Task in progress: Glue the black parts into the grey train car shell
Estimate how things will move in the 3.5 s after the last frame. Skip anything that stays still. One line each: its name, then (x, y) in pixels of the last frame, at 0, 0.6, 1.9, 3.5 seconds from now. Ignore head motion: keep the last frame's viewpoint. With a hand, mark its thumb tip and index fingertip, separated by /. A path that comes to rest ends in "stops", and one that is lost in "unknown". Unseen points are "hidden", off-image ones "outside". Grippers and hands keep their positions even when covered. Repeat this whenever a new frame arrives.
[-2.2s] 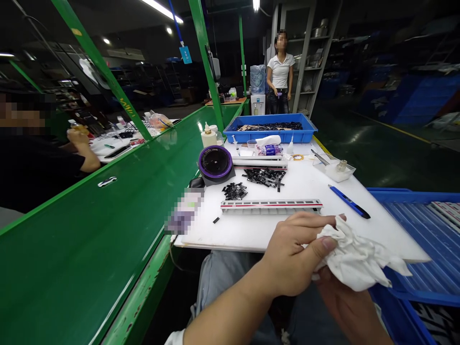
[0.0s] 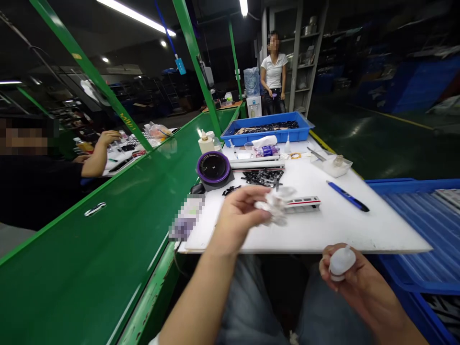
crumpled white tissue: (277, 205) (282, 154) (297, 159) (297, 159)
small white glue bottle: (341, 263) (343, 206) (348, 206) (345, 209)
left hand: (273, 220)/(267, 194) (299, 139)/(290, 128) (272, 137)/(293, 150) (239, 287)/(244, 261)
right hand: (346, 272)/(330, 255) (338, 212)/(341, 204) (344, 211)/(343, 202) (339, 216)/(338, 206)

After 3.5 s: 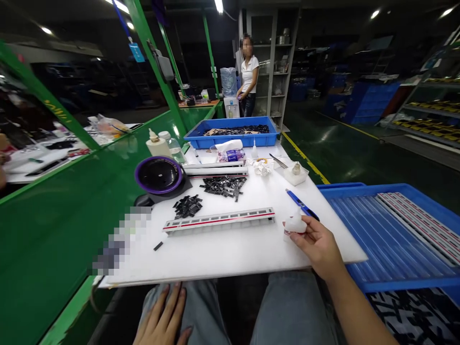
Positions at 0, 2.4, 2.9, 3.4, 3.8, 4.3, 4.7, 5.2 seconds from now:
small white glue bottle: (295, 225) hidden hidden hidden (230, 277) (203, 305) (202, 307) (206, 302)
thin clear glue nozzle tip: hidden hidden hidden hidden (205, 246) (183, 276) (185, 281) (188, 277)
left hand: (184, 324)/(191, 291) (245, 150)/(243, 146) (243, 152)/(241, 148) (242, 142)/(239, 140) (205, 236)/(208, 238) (181, 265)/(185, 267) (183, 270)/(188, 272) (189, 264)/(194, 270)

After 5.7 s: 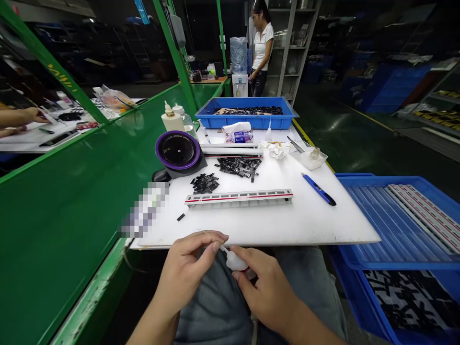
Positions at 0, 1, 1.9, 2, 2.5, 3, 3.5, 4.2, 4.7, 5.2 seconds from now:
small white glue bottle: (237, 262) (237, 258) (242, 255) (242, 255) (248, 258) (248, 260) (250, 260) (253, 265) (256, 267) (252, 250)
thin clear glue nozzle tip: (223, 248) (226, 240) (227, 233) (228, 232) (235, 234) (236, 235) (238, 236) (240, 242) (243, 243) (240, 234)
left hand: (218, 241)/(224, 246) (228, 233)/(227, 241) (226, 219)/(226, 221) (226, 219)/(226, 222) (229, 225)/(231, 224) (230, 225)/(232, 225) (233, 224)/(234, 225) (237, 227)/(238, 229) (242, 232)/(243, 233) (239, 226)/(240, 225)
right hand: (237, 276)/(227, 250) (236, 271)/(228, 244) (239, 266)/(232, 243) (240, 264)/(233, 241) (243, 265)/(238, 241) (242, 267)/(238, 242) (245, 267)/(240, 242) (247, 276)/(240, 246) (249, 275)/(241, 249) (246, 257)/(246, 240)

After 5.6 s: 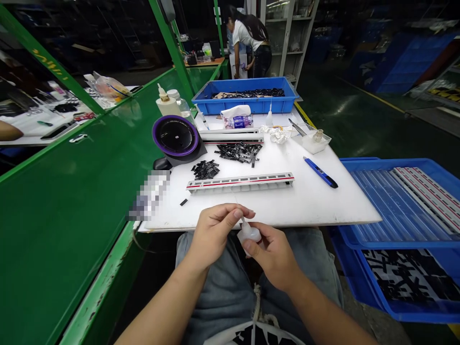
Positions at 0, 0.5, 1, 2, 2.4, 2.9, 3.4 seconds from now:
small white glue bottle: (249, 237) (238, 239) (203, 231) (131, 337) outside outside outside
thin clear glue nozzle tip: (242, 219) (227, 214) (191, 207) (111, 306) (116, 312) (114, 314) (110, 315)
blue utility knife: (321, 172) (321, 172) (320, 166) (198, 279) (118, 292) (124, 282) (124, 282)
left hand: (243, 210)/(248, 214) (248, 241)/(252, 221) (210, 227)/(215, 215) (106, 313)/(134, 286) (111, 317)/(141, 289) (111, 317)/(140, 293) (111, 317)/(139, 295)
right hand: (242, 241)/(239, 234) (233, 248)/(230, 236) (322, 173)/(328, 166) (202, 289)/(210, 272) (141, 283)/(138, 276) (145, 275)/(144, 269) (150, 274)/(144, 269)

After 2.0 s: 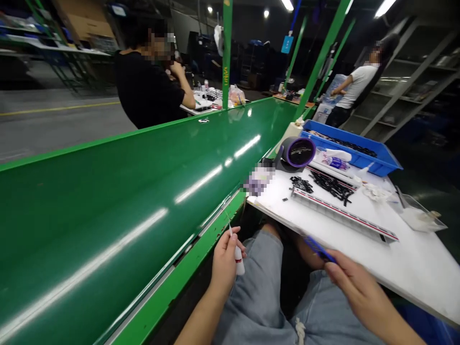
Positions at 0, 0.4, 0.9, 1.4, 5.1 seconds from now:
small white glue bottle: (238, 261) (234, 271) (233, 271) (232, 270) (350, 252)
blue utility knife: (323, 253) (247, 224) (248, 219) (248, 219) outside
left hand: (236, 233)/(239, 229) (232, 238)/(238, 235) (231, 238)/(237, 236) (231, 238)/(238, 237) (356, 248)/(345, 216)
right hand: (326, 262)/(317, 257) (254, 230)/(245, 224) (253, 226)/(246, 222) (253, 228)/(245, 222) (348, 252)/(325, 236)

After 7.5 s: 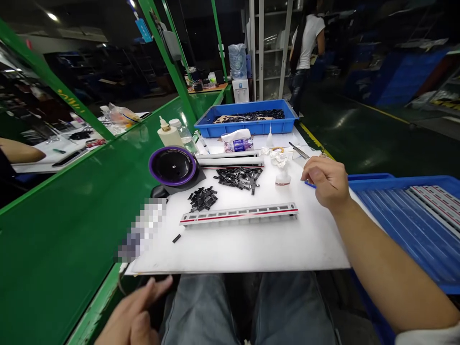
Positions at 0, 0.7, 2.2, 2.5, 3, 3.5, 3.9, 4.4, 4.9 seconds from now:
small black plastic part: (176, 238) (176, 238) (170, 243) (168, 238) (169, 242) (170, 245) (171, 248) (171, 243) hidden
left hand: (144, 300)/(156, 271) (177, 244)/(174, 236) (166, 242)/(170, 245) (161, 235)/(166, 238) (174, 241)/(178, 236) (170, 246)/(171, 246) (167, 253)/(173, 243) (171, 252)/(170, 242) (170, 242)/(175, 237)
right hand: (309, 169)/(303, 182) (280, 203)/(288, 206) (271, 223)/(265, 217) (266, 228)/(253, 216) (264, 219)/(252, 217) stops

